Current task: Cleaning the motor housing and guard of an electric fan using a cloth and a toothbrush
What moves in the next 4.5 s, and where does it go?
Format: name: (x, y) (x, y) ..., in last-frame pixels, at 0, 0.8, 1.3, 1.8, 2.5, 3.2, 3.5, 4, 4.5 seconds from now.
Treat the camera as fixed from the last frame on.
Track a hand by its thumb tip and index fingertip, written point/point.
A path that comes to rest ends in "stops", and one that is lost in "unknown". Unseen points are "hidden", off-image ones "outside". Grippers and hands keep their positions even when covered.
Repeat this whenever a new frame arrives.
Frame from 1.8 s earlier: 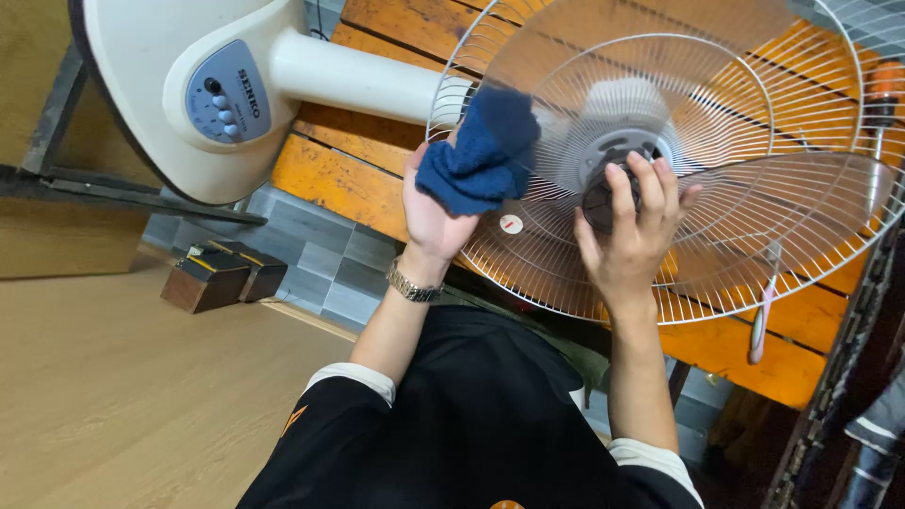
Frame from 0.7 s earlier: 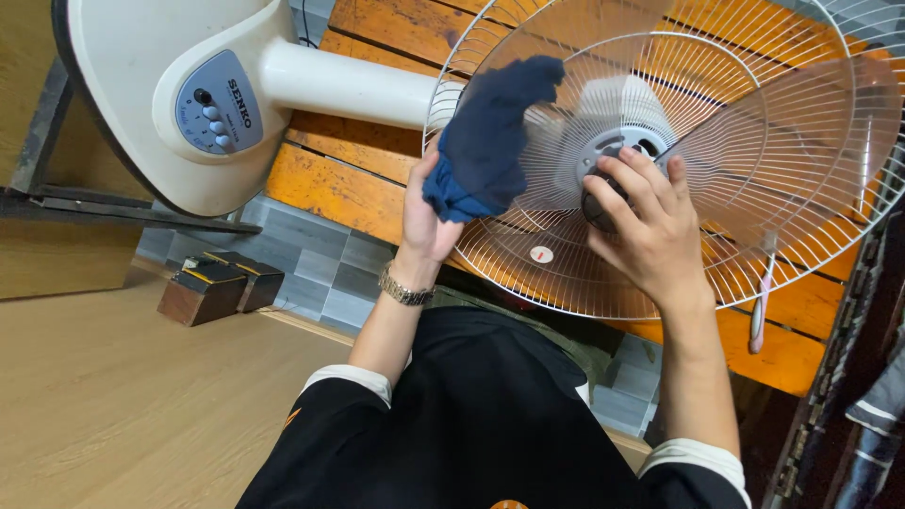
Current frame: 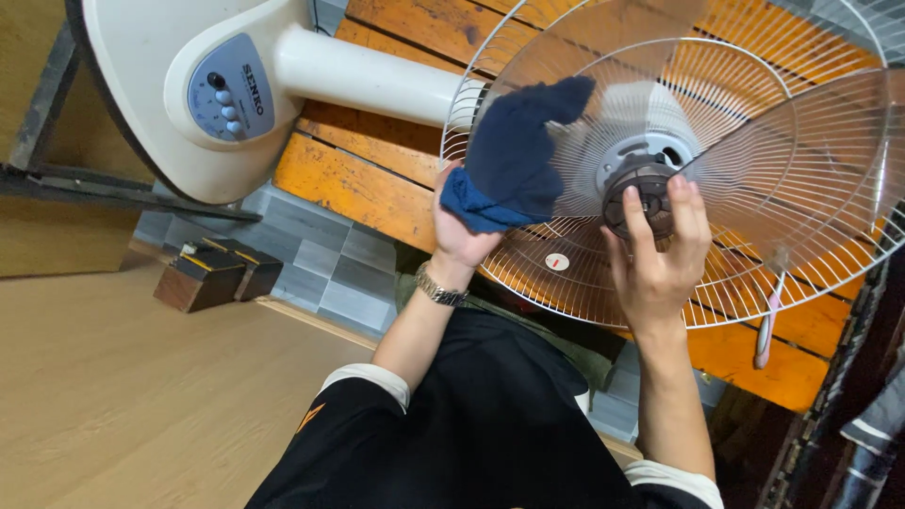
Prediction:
dark blue cloth: (509, 156) (535, 109) (517, 169) (522, 195) (556, 126) (607, 98) (597, 101) (598, 102) (585, 109)
left hand: (476, 163)/(499, 152) (477, 116)/(495, 116) (464, 183)/(490, 171) (468, 177)/(509, 172) (501, 126)/(538, 115) (545, 55)/(569, 64) (541, 56)/(569, 57) (545, 71)/(575, 59) (532, 75)/(569, 60)
right hand: (604, 222)/(628, 191) (594, 230)/(610, 204) (619, 226)/(619, 204) (634, 227)/(628, 207) (621, 221)/(637, 201) (616, 217)/(640, 195) (618, 217)/(658, 191) (627, 216)/(662, 192) (626, 217)/(672, 190)

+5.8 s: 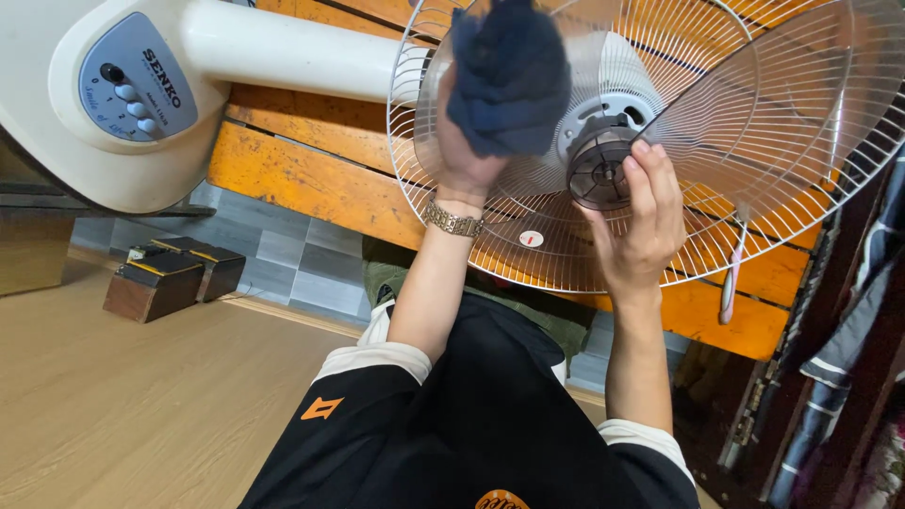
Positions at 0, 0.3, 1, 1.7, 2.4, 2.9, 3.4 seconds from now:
dark blue cloth: (509, 79) (492, 79) (570, 61) (530, 86) (477, 192) (358, 182) (514, 43)
left hand: (474, 65)/(520, 45) (472, 73)/(520, 57) outside (471, 78)/(518, 54) (412, 156)/(440, 117) (328, 207)/(332, 161) (567, 89)/(614, 23)

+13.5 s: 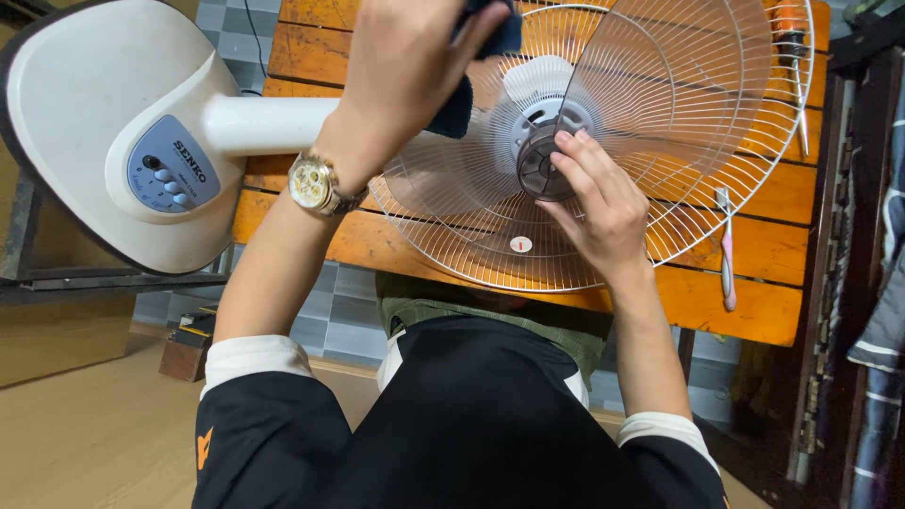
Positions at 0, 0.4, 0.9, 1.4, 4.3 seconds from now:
dark blue cloth: (470, 64) (475, 97) (437, 78) (484, 67) hidden
left hand: (504, 16)/(479, 10) (438, 60)/(419, 18) (383, 63)/(410, 30) (439, 14)/outside unknown
right hand: (535, 193)/(556, 155) (534, 194)/(557, 155) (533, 195)/(557, 155) (534, 194)/(558, 154) (565, 200)/(553, 155)

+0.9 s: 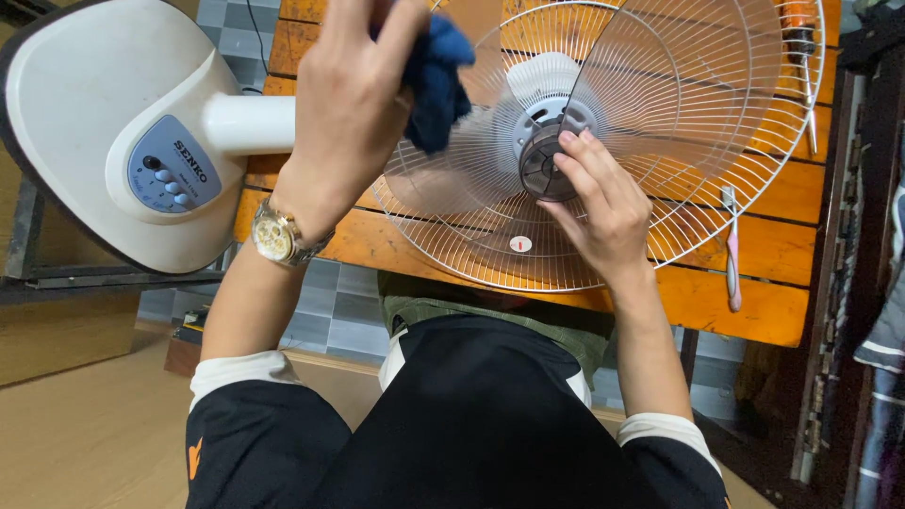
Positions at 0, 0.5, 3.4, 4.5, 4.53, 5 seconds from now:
dark blue cloth: (436, 78) (484, 66) hidden (422, 139) (425, 139) hidden
left hand: (381, 63)/(408, 29) (437, 12)/outside unknown
right hand: (535, 195)/(559, 156) (536, 194)/(559, 155) (567, 201)/(555, 155) (533, 185)/(531, 164) stops

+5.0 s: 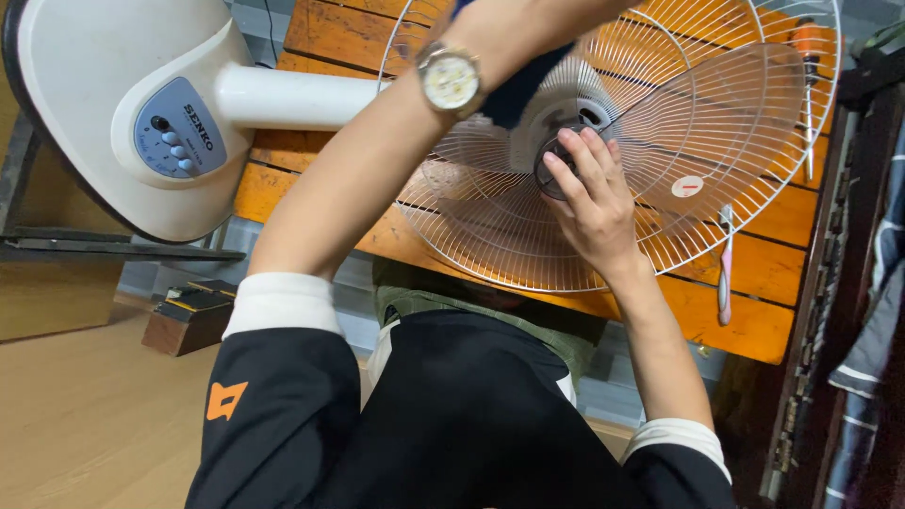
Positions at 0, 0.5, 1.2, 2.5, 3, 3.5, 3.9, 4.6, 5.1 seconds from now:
dark blue cloth: hidden hidden (425, 190) (458, 126) (477, 105) (475, 102) (506, 82) (467, 103) (509, 72)

